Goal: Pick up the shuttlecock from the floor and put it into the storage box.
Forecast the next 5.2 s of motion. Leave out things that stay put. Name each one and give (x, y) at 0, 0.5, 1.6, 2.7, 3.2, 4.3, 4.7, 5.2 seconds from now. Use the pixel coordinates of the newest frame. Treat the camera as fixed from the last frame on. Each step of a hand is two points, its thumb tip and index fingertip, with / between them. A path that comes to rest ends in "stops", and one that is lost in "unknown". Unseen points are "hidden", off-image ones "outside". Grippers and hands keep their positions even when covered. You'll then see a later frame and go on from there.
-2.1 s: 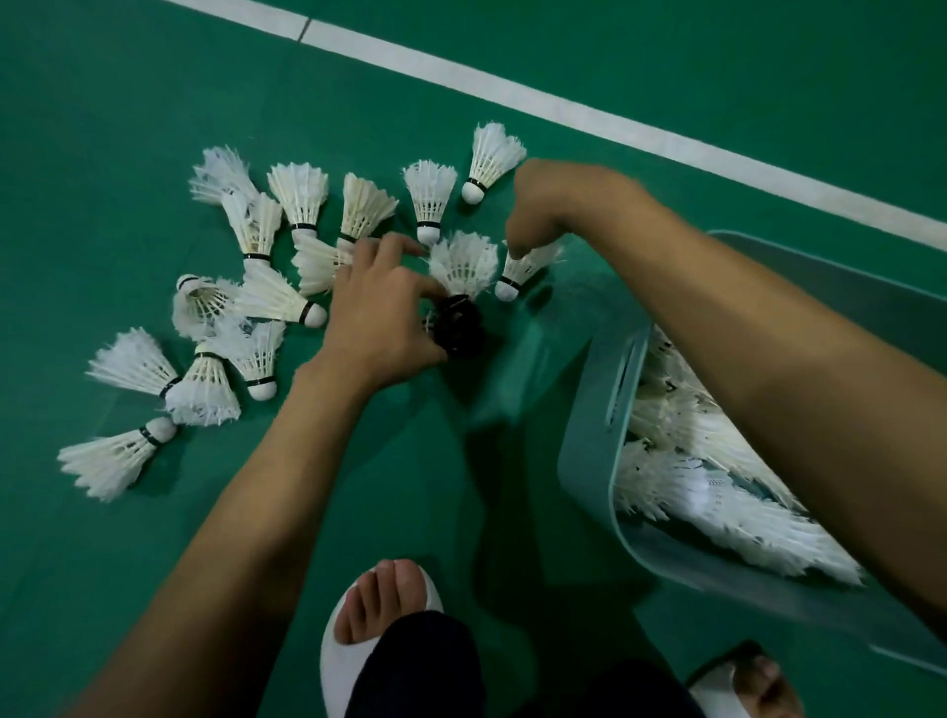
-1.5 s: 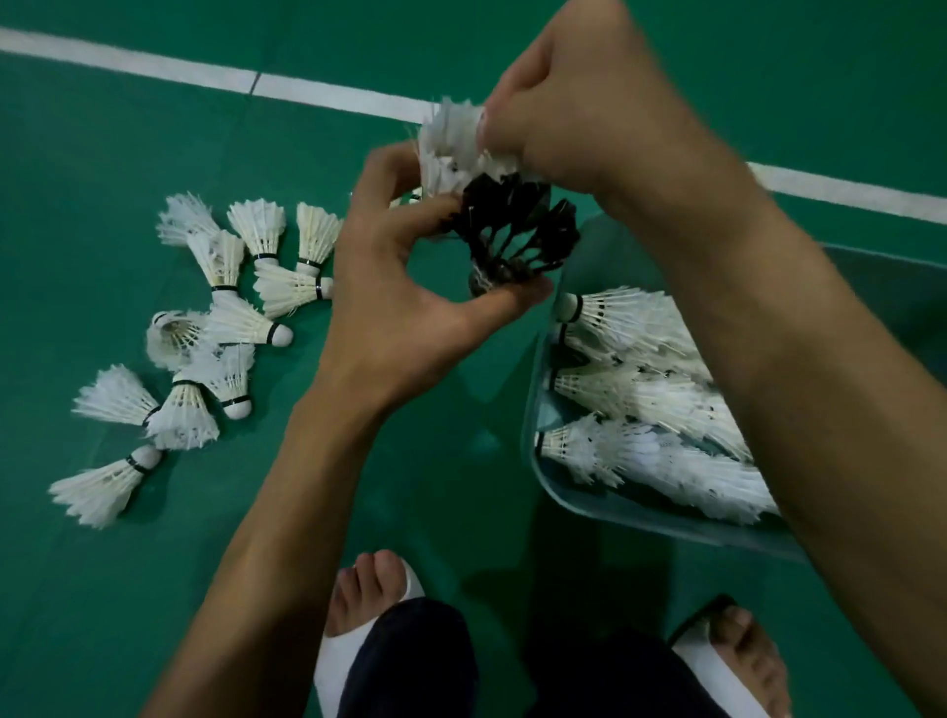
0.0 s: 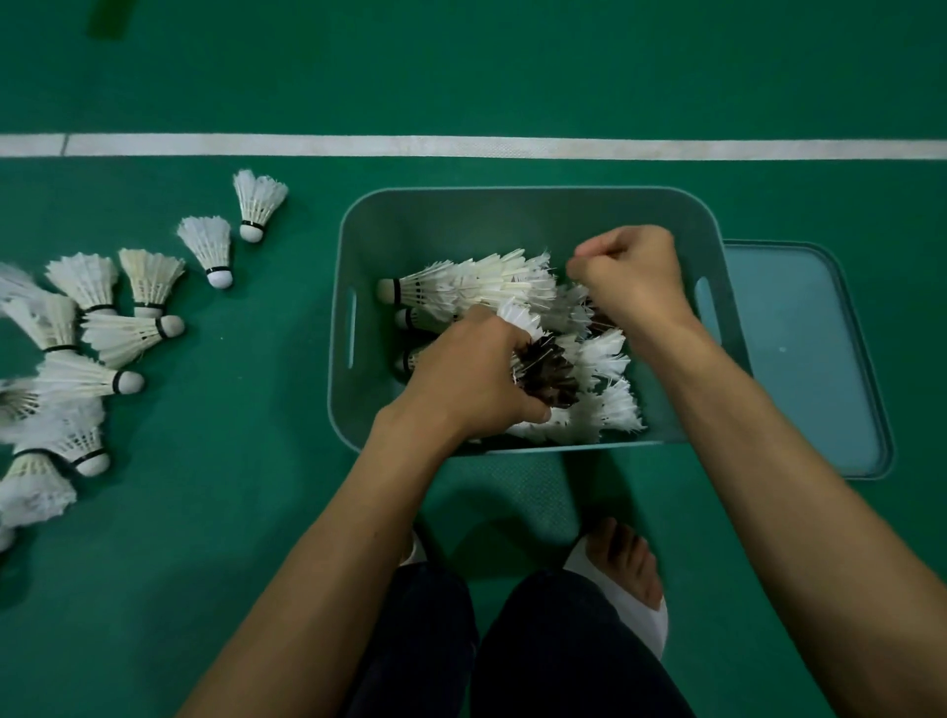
black shuttlecock: (546, 370) (543, 357) (559, 317) (594, 281) hidden hidden hidden hidden
white shuttlecock: (518, 321) (597, 282) (562, 277) (562, 277) hidden hidden hidden hidden
white shuttlecock: (257, 203) (257, 203) (257, 203) (257, 203) (257, 203) (259, 225) (238, 111) (480, 250)
white shuttlecock: (209, 249) (209, 249) (209, 249) (209, 249) (209, 249) (212, 243) (222, 246) (286, 196)
cream shuttlecock: (130, 336) (130, 336) (130, 336) (130, 336) (130, 336) (239, 279) (254, 257) (336, 237)
left hand: (550, 415)/(521, 380) (555, 386)/(533, 358) (566, 361)/(511, 321) (482, 330)/(441, 282) (302, 268)/(285, 252) (220, 288)/(211, 278) (256, 278)/(245, 279) (335, 277)/(291, 244)
right hand: (574, 268)/(570, 266) (636, 272)/(627, 293) (590, 313)/(596, 333) (617, 234)/(619, 257) (321, 124)/(351, 169) (204, 177)/(209, 170) (202, 60)/(244, 100) (499, 247)/(503, 236)

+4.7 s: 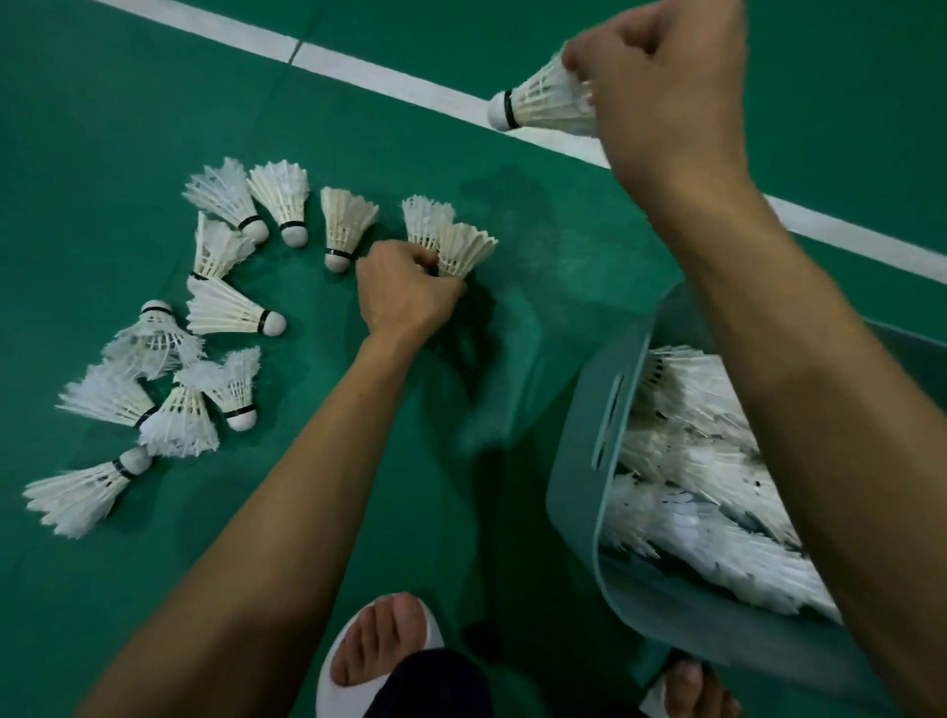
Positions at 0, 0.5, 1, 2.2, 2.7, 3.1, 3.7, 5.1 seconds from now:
white shuttlecock: (545, 102) (788, 380) (668, 456) hidden hidden hidden hidden hidden
white shuttlecock: (426, 224) (623, 260) (720, 314) (730, 297) (738, 303) (737, 317) (763, 340) (705, 485)
cream shuttlecock: (462, 252) (709, 363) (811, 419) (844, 398) (847, 408) (839, 427) (854, 464) (737, 462)
left hand: (464, 282)/(451, 278) (702, 417)/(657, 351) (782, 471)/(742, 402) (815, 446)/(775, 397) (811, 449)/(771, 403) (805, 461)/(771, 422) (789, 484)/(790, 456) (682, 559)/(682, 533)
right hand: (584, 49)/(597, 108) (875, 419)/(902, 416) (720, 478)/(737, 471) (665, 455)/(654, 458) (708, 457)/(688, 442) (711, 464)/(691, 460) (789, 430)/(767, 447) (740, 455)/(739, 447)

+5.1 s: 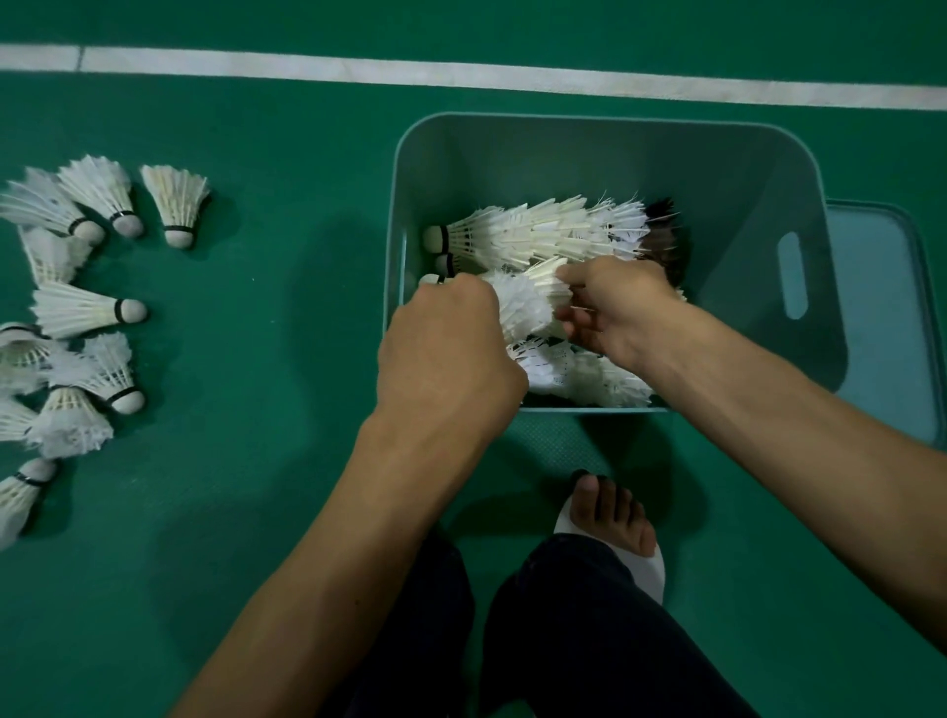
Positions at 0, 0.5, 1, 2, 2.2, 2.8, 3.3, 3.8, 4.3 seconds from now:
white shuttlecock: (516, 306) (547, 319) (601, 283) hidden hidden hidden hidden hidden hidden
cream shuttlecock: (545, 283) (522, 278) (522, 278) hidden hidden hidden hidden hidden hidden
white shuttlecock: (19, 496) (19, 496) (19, 496) (19, 496) (19, 496) (75, 475) (177, 428) (238, 273) (573, 254)
white shuttlecock: (70, 420) (70, 420) (70, 420) (70, 420) (70, 420) (70, 420) (75, 401) (108, 206) (566, 159)
white shuttlecock: (111, 373) (111, 373) (111, 373) (111, 373) (111, 373) (111, 379) (136, 317) (227, 179) (675, 281)
left hand: (492, 361)/(491, 342) (523, 370)/(517, 361) (520, 353)/(494, 282) (383, 251)/(370, 230) (198, 319)/(183, 305) (44, 500)/(8, 485) (55, 393)/(102, 424) (106, 222)/(103, 306) (582, 170)/(566, 223)
right hand: (554, 280)/(557, 276) (585, 241)/(586, 277) (622, 277)/(627, 286) (453, 135)/(471, 190) (150, 161)/(211, 162) (77, 362)/(57, 346) (101, 315)/(88, 302) (200, 139)/(208, 150) (725, 264)/(723, 273)

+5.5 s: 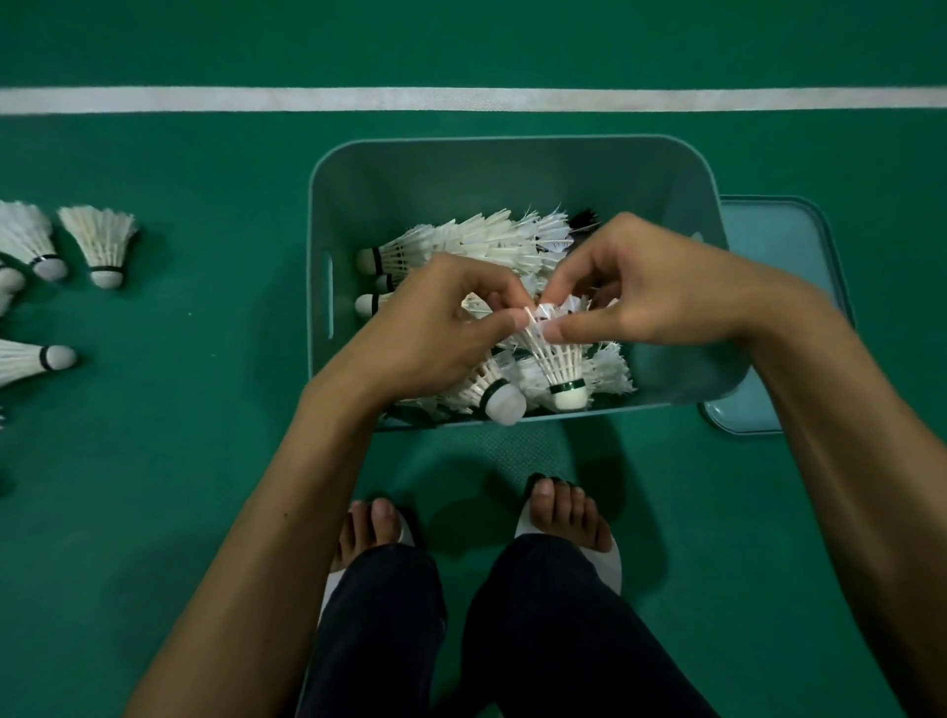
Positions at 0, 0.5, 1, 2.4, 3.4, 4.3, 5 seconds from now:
white shuttlecock: (488, 389) (475, 358) (504, 331) (553, 293) hidden hidden hidden
white shuttlecock: (558, 355) (568, 303) (551, 298) hidden hidden hidden hidden
cream shuttlecock: (101, 243) (101, 243) (101, 243) (101, 243) (101, 243) (92, 293) (188, 46)
frayed white shuttlecock: outside outside outside outside outside outside (212, 165)
white shuttlecock: outside outside outside outside outside outside (217, 217)
left hand: (527, 310)/(531, 328) (470, 280)/(472, 269) (477, 252)/(476, 255) (487, 330)/(514, 269) (34, 366)/(42, 355) outside (147, 207)/(122, 278)
right hand: (538, 332)/(539, 330) (588, 275)/(593, 297) (542, 248)/(558, 279) (564, 281)/(566, 282) (15, 265)/(71, 276) (20, 263)/(6, 243) outside/(167, 5)

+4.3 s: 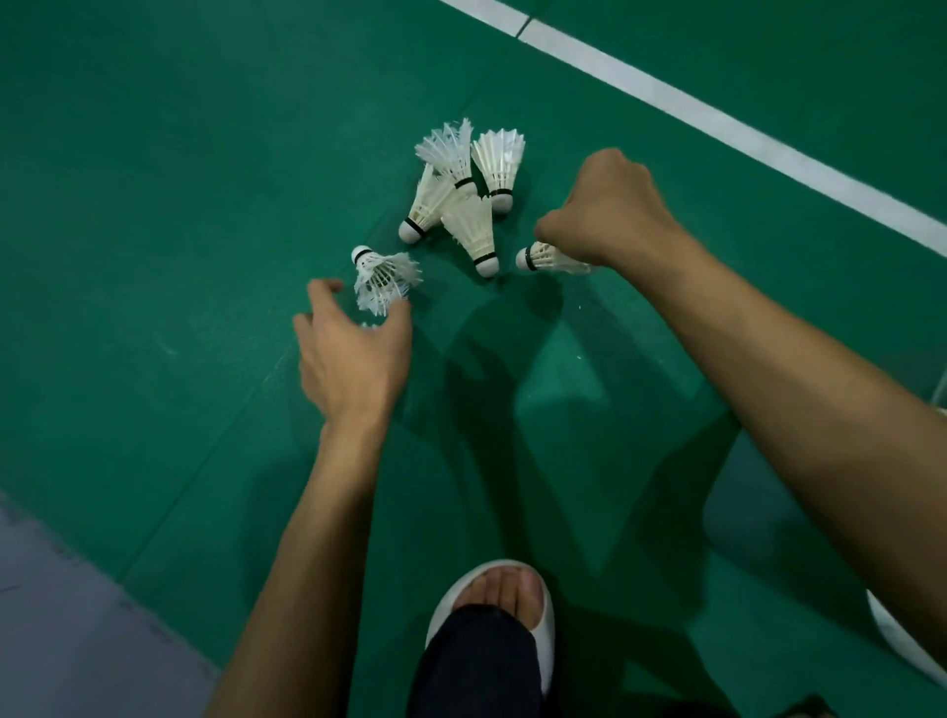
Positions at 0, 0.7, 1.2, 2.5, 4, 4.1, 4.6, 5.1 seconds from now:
cream shuttlecock: (552, 259) outside outside outside outside outside hidden hidden
frayed white shuttlecock: (383, 277) outside outside outside outside outside outside outside
white shuttlecock: (368, 324) outside hidden outside hidden hidden outside outside
left hand: (396, 293)/(343, 286) outside/(880, 407) outside outside outside outside outside outside
right hand: (559, 221)/(588, 211) outside outside outside outside outside outside outside

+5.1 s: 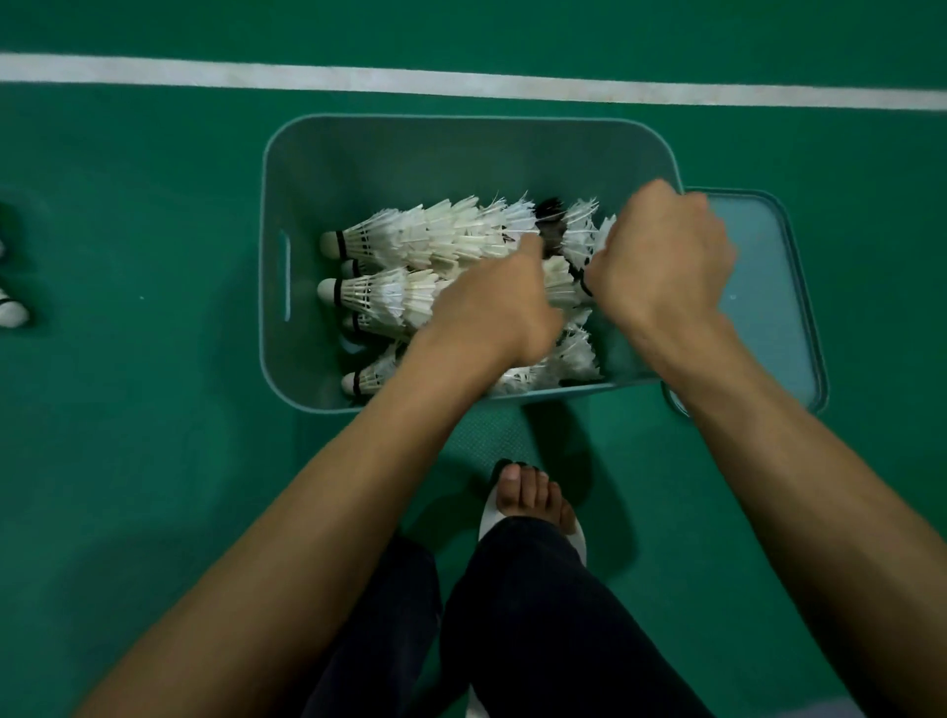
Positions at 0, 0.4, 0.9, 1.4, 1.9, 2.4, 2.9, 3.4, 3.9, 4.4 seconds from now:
white shuttlecock: (598, 255) (579, 274) (563, 282) (585, 279) (585, 279) (585, 279) (567, 274) (585, 279) (578, 277) (587, 296)
left hand: (541, 306)/(537, 241) (510, 296)/(528, 256) (518, 295)/(525, 242) (529, 308)/(533, 251) (525, 308)/(545, 266) (528, 294)/(532, 254) (534, 305)/(531, 261) (540, 297)/(536, 256) (569, 303)/(548, 270) (555, 295)/(547, 263)
right hand: (623, 255)/(628, 242) (610, 269)/(601, 284) (592, 278)/(599, 277) (583, 243)/(598, 219) (604, 209)/(589, 194) (602, 229)/(586, 200) (596, 269)/(599, 267) (610, 290)/(606, 291) (602, 293)/(599, 290) (593, 234)/(611, 237)

